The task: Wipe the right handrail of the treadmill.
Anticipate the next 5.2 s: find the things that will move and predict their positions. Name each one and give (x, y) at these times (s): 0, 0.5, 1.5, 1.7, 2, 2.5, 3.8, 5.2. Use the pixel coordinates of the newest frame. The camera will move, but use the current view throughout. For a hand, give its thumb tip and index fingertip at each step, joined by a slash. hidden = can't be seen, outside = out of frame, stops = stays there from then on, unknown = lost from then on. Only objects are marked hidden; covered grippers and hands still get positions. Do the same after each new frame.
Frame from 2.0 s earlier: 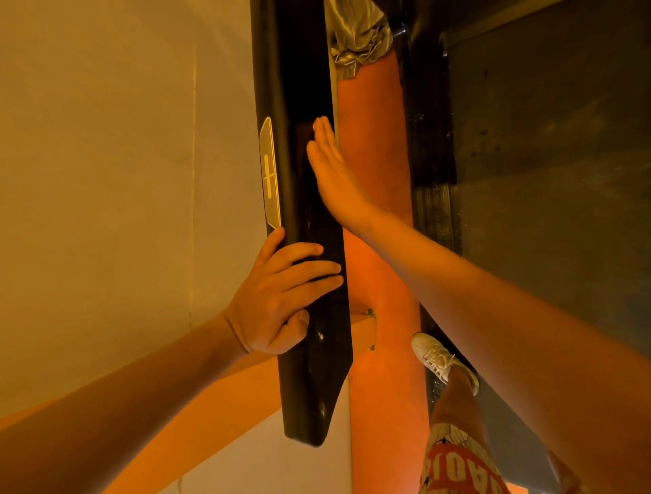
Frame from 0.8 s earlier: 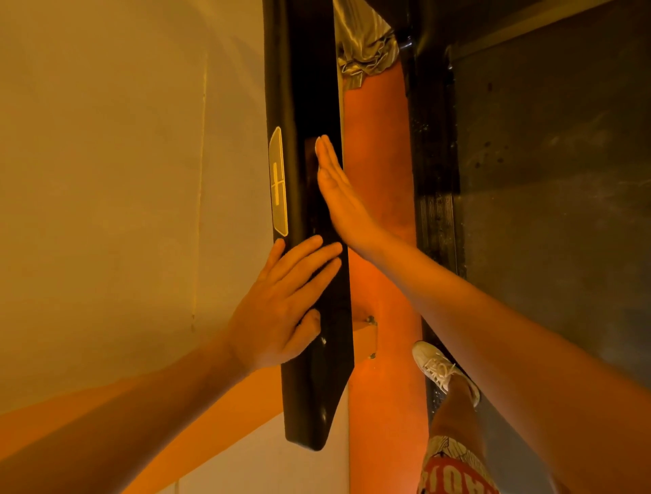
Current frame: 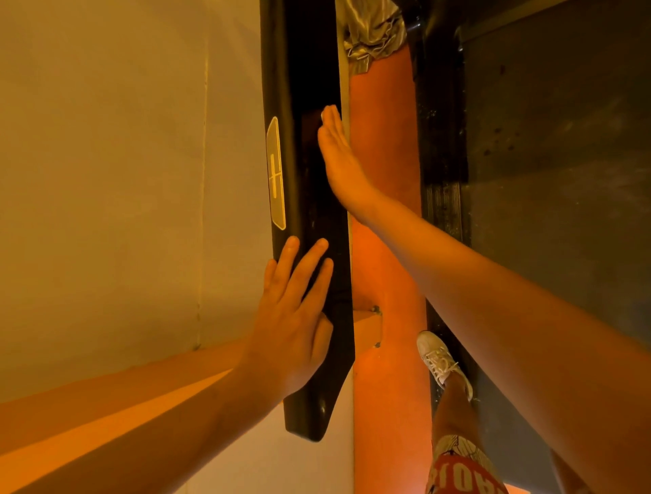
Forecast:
left hand: (323, 305)/(328, 259) (322, 306)/(329, 260) (324, 312)/(328, 259) (324, 321)/(333, 268) (328, 323)/(338, 273) (327, 322)/(336, 275) (336, 317)/(341, 276) (326, 361)/(334, 312)
right hand: (320, 134)/(327, 113) (322, 147)/(331, 123) (322, 163)/(325, 136) (315, 157)/(322, 130) (313, 171)/(319, 141) (303, 151)/(311, 119) (306, 158)/(312, 124) (331, 207)/(334, 179)

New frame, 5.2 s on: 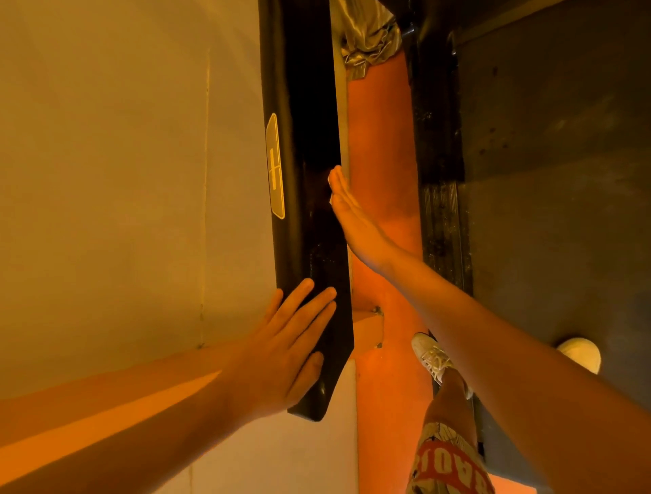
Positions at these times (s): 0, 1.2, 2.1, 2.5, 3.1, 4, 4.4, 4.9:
left hand: (326, 343)/(333, 298) (323, 354)/(347, 314) stops
right hand: (329, 200)/(332, 174) (313, 179)/(320, 151) (326, 183)/(332, 162) (322, 187)/(327, 162) (320, 184)/(327, 161) (326, 225)/(335, 198) (328, 223)/(334, 194) (324, 238)/(328, 209)

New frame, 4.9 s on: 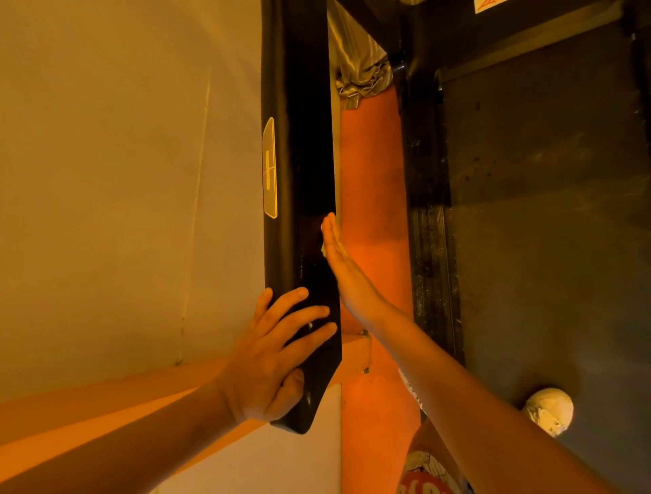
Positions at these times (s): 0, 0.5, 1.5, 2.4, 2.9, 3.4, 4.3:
small white wipe: (323, 250) (309, 259) hidden hidden hidden hidden (342, 284)
left hand: (307, 360)/(331, 319) (312, 352)/(332, 317) (288, 230)/(308, 211) (314, 223)/(327, 216) (324, 214)/(332, 215) (323, 215)/(332, 214) (328, 225)/(330, 216)
right hand: (315, 239)/(321, 214) (310, 253)/(309, 219) (322, 271)/(324, 244) (314, 270)/(322, 242) (318, 273)/(324, 244) (320, 264)/(325, 236) (311, 276)/(315, 242)

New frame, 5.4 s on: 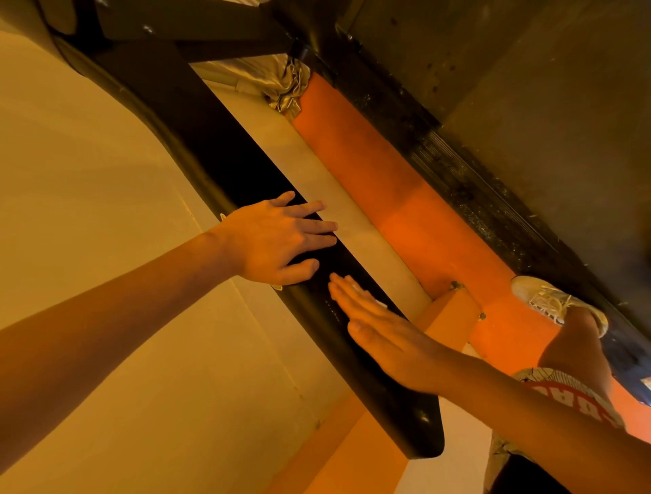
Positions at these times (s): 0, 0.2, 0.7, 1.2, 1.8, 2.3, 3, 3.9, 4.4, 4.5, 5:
left hand: (323, 258)/(337, 237) (324, 259)/(329, 246) (320, 260)/(332, 246) (319, 259)/(329, 247) (318, 257)/(331, 245) (328, 277)/(332, 265) (329, 273)/(329, 272) (330, 279)/(335, 273) stops
right hand: (349, 319)/(332, 284) (359, 313)/(340, 282) (362, 307)/(348, 275) (346, 333)/(328, 293) (350, 311)/(340, 276) (381, 311)/(369, 287) (374, 348)/(366, 312) (370, 318)/(366, 287) (373, 323)/(368, 289) (376, 340)/(370, 305) (377, 329)/(373, 296)

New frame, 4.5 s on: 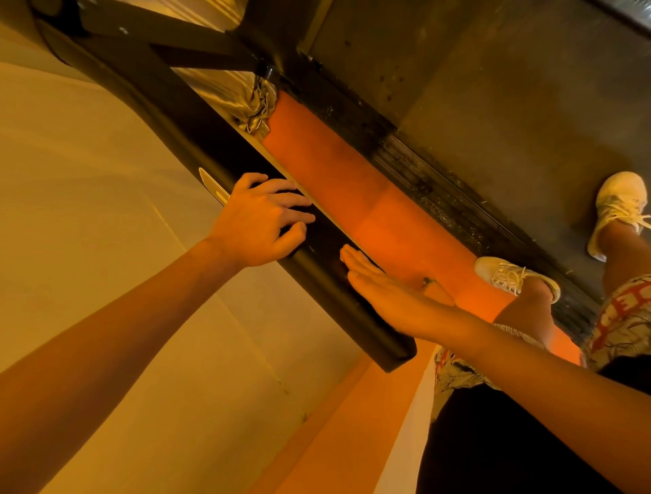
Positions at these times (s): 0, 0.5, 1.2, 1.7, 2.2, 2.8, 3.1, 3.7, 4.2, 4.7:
right hand: (350, 275)/(342, 250) (351, 269)/(345, 245) (358, 277)/(352, 252) (361, 293)/(347, 269) (340, 286)/(326, 251) (335, 282)/(320, 245) (372, 288)/(360, 261) (377, 299)/(364, 272) (369, 302)/(359, 271) (337, 285)/(333, 249)

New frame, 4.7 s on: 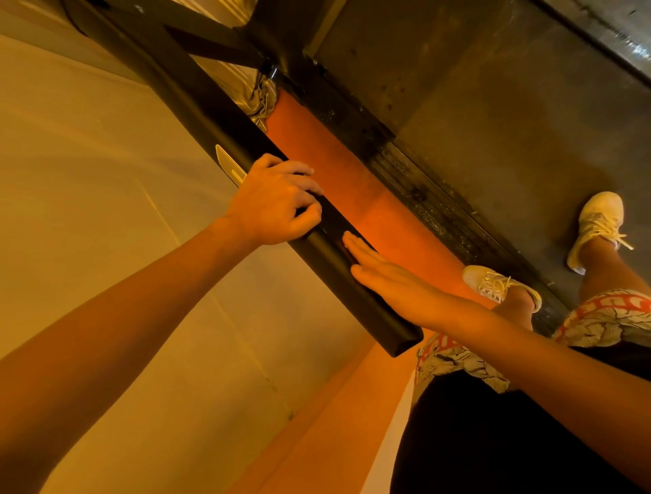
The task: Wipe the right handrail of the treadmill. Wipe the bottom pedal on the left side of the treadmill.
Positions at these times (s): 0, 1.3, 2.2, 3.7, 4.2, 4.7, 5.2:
small white wipe: hidden (351, 166) (359, 224) (542, 381) (511, 326) (526, 314) (542, 322)
left hand: (318, 199)/(316, 211) (309, 178)/(299, 150) (344, 333)/(311, 311) outside (580, 387)/(564, 387) (557, 339)/(547, 344) (561, 337)/(553, 343)
right hand: (350, 268)/(345, 234) (391, 160)/(350, 148) (374, 219)/(322, 227) (551, 389)/(528, 382) (515, 329)/(504, 335) (528, 316)/(526, 322) (543, 324)/(537, 331)

